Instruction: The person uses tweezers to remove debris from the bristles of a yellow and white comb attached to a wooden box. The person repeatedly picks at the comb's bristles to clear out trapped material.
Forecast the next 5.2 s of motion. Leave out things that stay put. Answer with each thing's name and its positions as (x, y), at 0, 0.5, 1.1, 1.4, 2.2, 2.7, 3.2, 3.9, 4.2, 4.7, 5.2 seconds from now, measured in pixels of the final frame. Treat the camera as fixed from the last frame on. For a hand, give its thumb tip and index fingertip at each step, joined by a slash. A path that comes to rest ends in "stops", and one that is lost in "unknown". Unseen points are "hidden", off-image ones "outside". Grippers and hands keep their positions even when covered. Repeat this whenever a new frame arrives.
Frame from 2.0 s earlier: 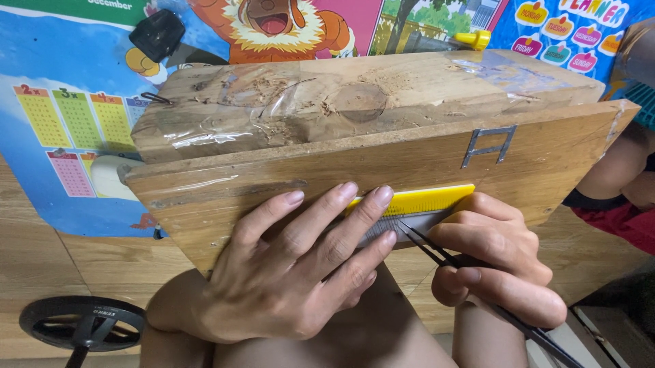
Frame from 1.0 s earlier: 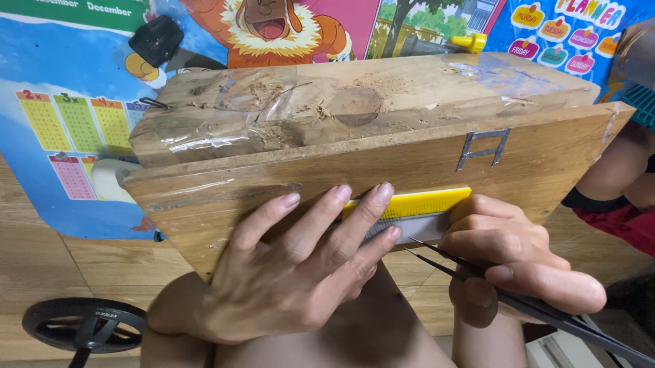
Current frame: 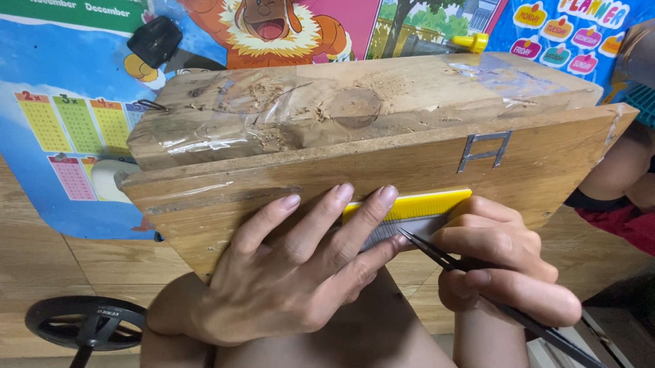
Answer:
black tweezers: (496, 300) (489, 297) (486, 297) (486, 298) (511, 301) (513, 304) (520, 307) (522, 293) (525, 289) (531, 291) (526, 286)
left hand: (402, 248)/(398, 212) (402, 243)/(392, 196) (403, 241)/(393, 197) (398, 246)/(402, 215) (386, 259)/(399, 216) (385, 282)/(408, 228) (386, 281)/(406, 220) (364, 283)/(382, 227) (358, 316)/(383, 264) (332, 298)/(345, 238) (329, 285)/(350, 242)
right hand: (461, 287)/(490, 276) (445, 274)/(475, 278) (443, 277)/(475, 280) (443, 280)/(474, 279) (464, 282)/(501, 278) (469, 289)/(509, 281) (476, 286)/(510, 276) (498, 278)/(519, 266) (493, 263)/(518, 268) (494, 280)/(519, 267) (482, 273)/(509, 257)

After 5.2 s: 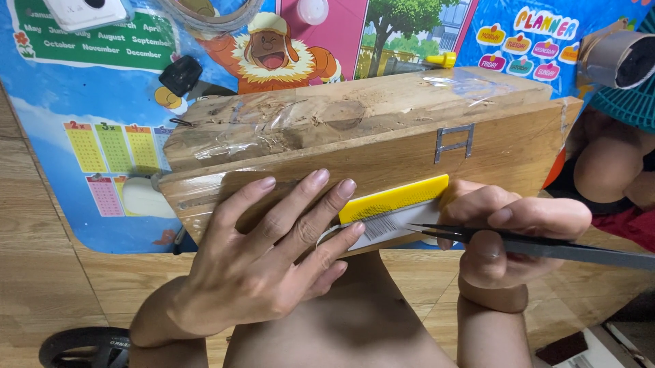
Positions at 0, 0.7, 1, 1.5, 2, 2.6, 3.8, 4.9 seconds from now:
black tweezers: (534, 245) (530, 246) (527, 247) (534, 247) (645, 263) outside outside outside
left hand: (347, 261)/(364, 221) (358, 252)/(376, 208) (357, 246)/(379, 206) (359, 251)/(384, 208) (384, 267)/(408, 209) (383, 312)/(399, 244) (392, 304)/(401, 236) (393, 302)/(405, 232)
right hand: (491, 236)/(517, 223) (476, 241)/(505, 220) (474, 242)/(504, 222) (474, 241)/(506, 220) (628, 274)/(612, 251) outside outside outside/(646, 164)

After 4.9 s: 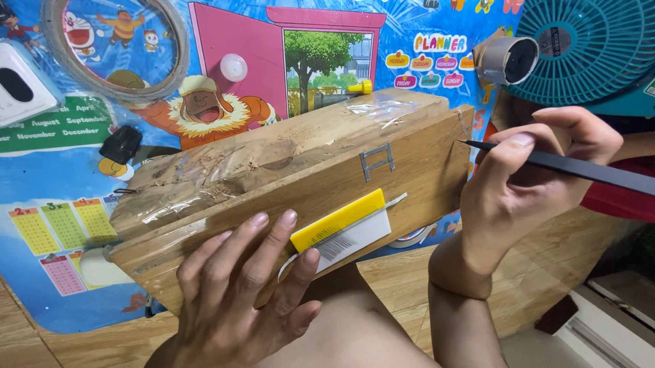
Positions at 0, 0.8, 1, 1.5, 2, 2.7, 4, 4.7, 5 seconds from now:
black tweezers: (563, 165) (548, 157) (548, 155) (549, 153) (551, 154) (537, 247) (465, 246) (461, 257) (457, 263)
left hand: (320, 310)/(317, 244) (321, 310)/(320, 244) (319, 309)/(322, 246) (321, 308)/(324, 244) (321, 306)/(323, 242) (334, 285)/(331, 238) (314, 246)/(329, 223) stops
right hand: (523, 143)/(496, 146) (514, 137)/(525, 124) (514, 136)/(524, 123) (518, 132)/(531, 123) (517, 134)/(530, 121) (495, 238)/(468, 205) (407, 221)/(421, 239) (406, 232)/(418, 236) (405, 240)/(418, 235)

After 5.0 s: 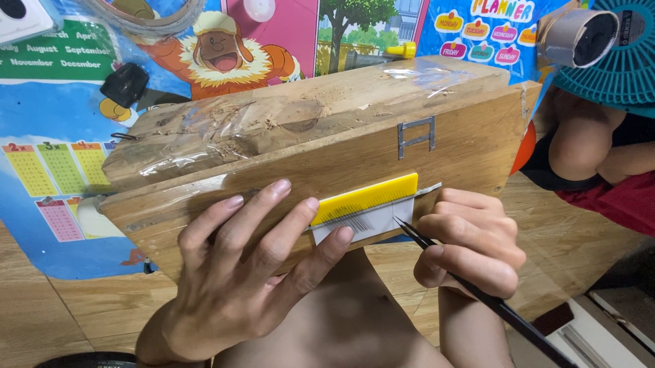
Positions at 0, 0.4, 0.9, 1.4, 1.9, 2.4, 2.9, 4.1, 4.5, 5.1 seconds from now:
black tweezers: (481, 291) (463, 293) (467, 293) (465, 294) (462, 296) (453, 295) (456, 295) (457, 297) (462, 301) (552, 174)
left hand: (328, 243)/(348, 224) (328, 246)/(350, 225) (330, 248)/(351, 226) (331, 242)/(348, 226) (329, 244)/(346, 225) (328, 249)/(346, 227) (331, 248)/(348, 227) (329, 249)/(348, 226) (333, 246)/(347, 225) (313, 241)/(344, 231)
right hand: (426, 257)/(439, 251) (422, 255)/(434, 255) (420, 251)/(435, 252) (421, 258)/(433, 254) (418, 261)/(435, 258) (413, 260)/(431, 259) (417, 261)/(431, 259) (419, 264)/(431, 262) (427, 268)/(442, 269) (489, 146)/(526, 140)

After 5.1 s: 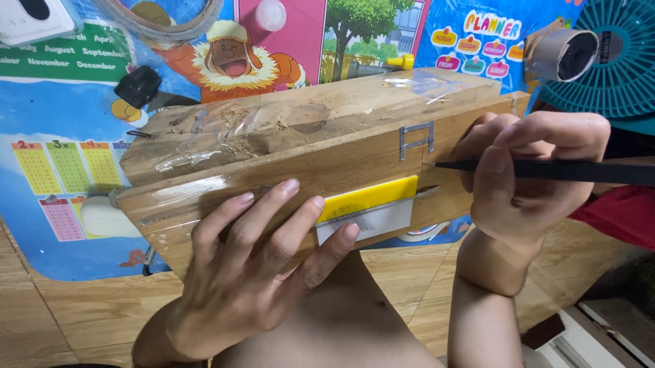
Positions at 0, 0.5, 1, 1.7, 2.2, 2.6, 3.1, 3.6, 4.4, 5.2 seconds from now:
black tweezers: (548, 170) (543, 160) (546, 162) (550, 170) (547, 173) (553, 171) (541, 164) (540, 170) (515, 260) (521, 251)
left hand: (322, 234)/(354, 223) (331, 245)/(354, 223) (333, 245)/(354, 223) (329, 242)/(355, 222) (333, 241)/(352, 222) (329, 251)/(355, 223) (331, 247)/(353, 224) (332, 243)/(352, 221) (331, 224)/(349, 209) (406, 230)/(394, 224)
right hand: (489, 144)/(523, 139) (500, 134)/(520, 131) (505, 133)/(528, 133) (516, 135)/(537, 140) (491, 145)/(514, 146) (520, 131)/(543, 141) (504, 130)/(526, 135) (498, 137)/(522, 139) (462, 243)/(471, 250) (481, 215)/(494, 240)

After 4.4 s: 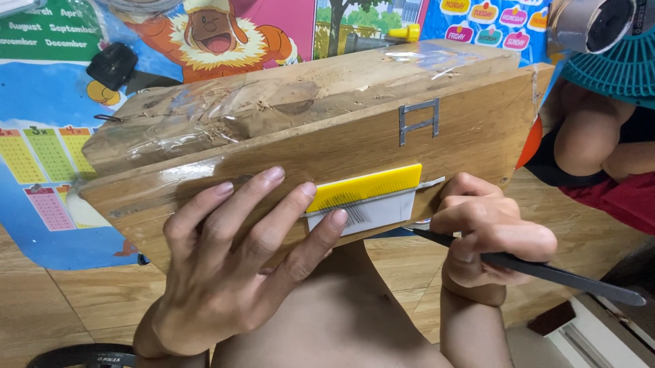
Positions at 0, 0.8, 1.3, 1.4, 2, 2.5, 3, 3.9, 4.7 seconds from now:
black tweezers: (520, 265) (527, 257) (527, 256) (528, 257) (529, 258) (528, 261) (518, 268) (523, 275) (534, 282)
left hand: (324, 223)/(341, 210) (402, 231)/(390, 224) (392, 225)/(390, 221) (395, 227)/(389, 219) (387, 222)/(391, 223) (382, 218)/(386, 221) (384, 217)/(389, 222) (385, 223)/(383, 220) (376, 221)/(375, 228)
right hand: (462, 246)/(473, 251) (484, 217)/(498, 242) (480, 212)/(496, 244) (481, 211)/(497, 244) (480, 212)/(496, 248) (484, 217)/(494, 249) (463, 244)/(501, 244) (482, 255)/(509, 251) (506, 258)/(515, 255)

